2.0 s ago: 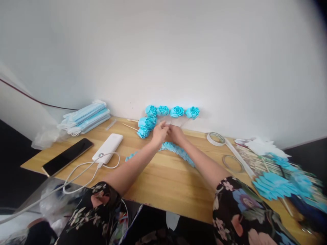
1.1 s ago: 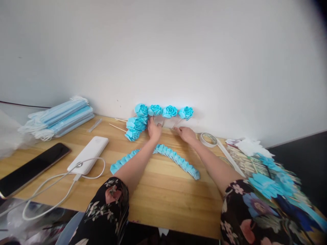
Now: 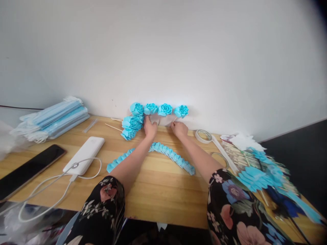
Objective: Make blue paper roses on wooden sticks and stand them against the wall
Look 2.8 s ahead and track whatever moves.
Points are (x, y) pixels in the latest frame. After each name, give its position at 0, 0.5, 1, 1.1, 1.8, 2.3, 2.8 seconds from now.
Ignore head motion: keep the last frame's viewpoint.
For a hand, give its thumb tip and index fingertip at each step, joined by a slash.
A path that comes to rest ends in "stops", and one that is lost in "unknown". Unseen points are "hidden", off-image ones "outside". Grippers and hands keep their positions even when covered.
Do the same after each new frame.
right hand: (173, 123)/(172, 127) (172, 123)/(172, 127) (177, 121)/(175, 120) (179, 121)/(177, 119) (185, 100)/(180, 105) (182, 99)/(180, 106) (171, 111)/(171, 101)

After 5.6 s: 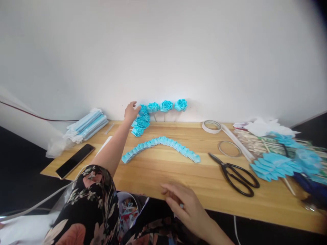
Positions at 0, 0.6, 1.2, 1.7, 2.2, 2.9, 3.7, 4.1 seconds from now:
blue paper rose on a stick: (143, 110) (140, 110) (141, 111) (142, 110) (141, 111) (137, 104) (138, 110) (140, 113)
left hand: (139, 107)/(136, 103) (141, 111)/(139, 103) (141, 112)/(140, 105) (136, 114)/(136, 114) (139, 117)/(137, 117) (132, 112)/(133, 113) (133, 115)/(134, 117) (135, 117)/(134, 118)
right hand: (167, 199)/(158, 187) (166, 201)/(157, 199) (166, 202)/(157, 200) (167, 204)/(158, 202) stops

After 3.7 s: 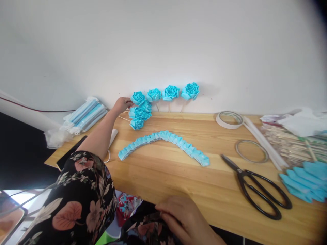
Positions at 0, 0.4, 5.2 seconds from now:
right hand: (163, 215)/(154, 211) (163, 215)/(154, 210) (247, 196)/(240, 177)

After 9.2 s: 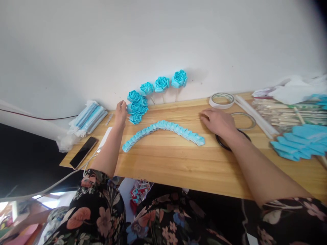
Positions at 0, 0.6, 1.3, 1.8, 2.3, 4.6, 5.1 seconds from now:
left hand: (124, 103)/(125, 100) (126, 101)/(122, 98) (138, 98)/(131, 91) (151, 116)/(154, 115) (153, 110)/(155, 109) (201, 217)/(237, 241) (187, 154)/(197, 158)
right hand: (203, 116)/(200, 116) (203, 116)/(200, 116) (203, 116)/(200, 116) (203, 116)/(200, 116) (203, 116)/(200, 115) (201, 117)/(198, 115) (301, 105)/(323, 110)

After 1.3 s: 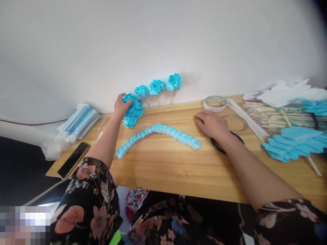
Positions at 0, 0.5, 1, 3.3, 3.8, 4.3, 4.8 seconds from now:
wooden stick: (289, 125) (289, 125) (289, 125) (289, 125) (289, 125) (307, 132) outside
fanned bunch of blue petals: (295, 144) (295, 144) (295, 144) (295, 144) (295, 144) (297, 132) outside
left hand: (132, 101)/(125, 94) (146, 119)/(149, 118) (148, 113)/(150, 112) (201, 235)/outside (183, 159)/(193, 162) (179, 154)/(187, 157) (179, 154)/(187, 157)
right hand: (198, 119)/(195, 118) (197, 119)/(194, 119) (198, 119)/(195, 118) (196, 120)/(193, 118) (287, 109)/(306, 113) (315, 99)/(315, 106) outside

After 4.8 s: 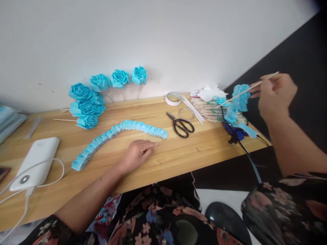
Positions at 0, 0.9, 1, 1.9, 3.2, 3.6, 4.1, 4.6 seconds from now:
long strip of folded blue petals: (127, 125) (127, 125) (127, 125) (127, 125) (127, 125) (127, 125) (122, 127) (117, 130)
wooden stick: (248, 90) (230, 95) (221, 102) (168, 104) (147, 125) (144, 149) (127, 155) (115, 138)
fanned bunch of blue petals: (238, 103) (218, 113) (212, 118) (232, 100) (206, 118) stops
left hand: (152, 146)/(159, 147) (200, 120)/(198, 110) (198, 120)/(197, 119) (167, 117)/(173, 121) (138, 139)/(142, 143) (118, 158)/(125, 156) (103, 170)/(109, 166) (94, 147)/(100, 146)
right hand: (271, 85)/(270, 76) (237, 80)/(238, 84) (227, 86)/(228, 90) (226, 95)/(228, 87) (172, 108)/(168, 106) (178, 121)/(174, 115) (125, 133)/(115, 123) (117, 133)/(106, 125)

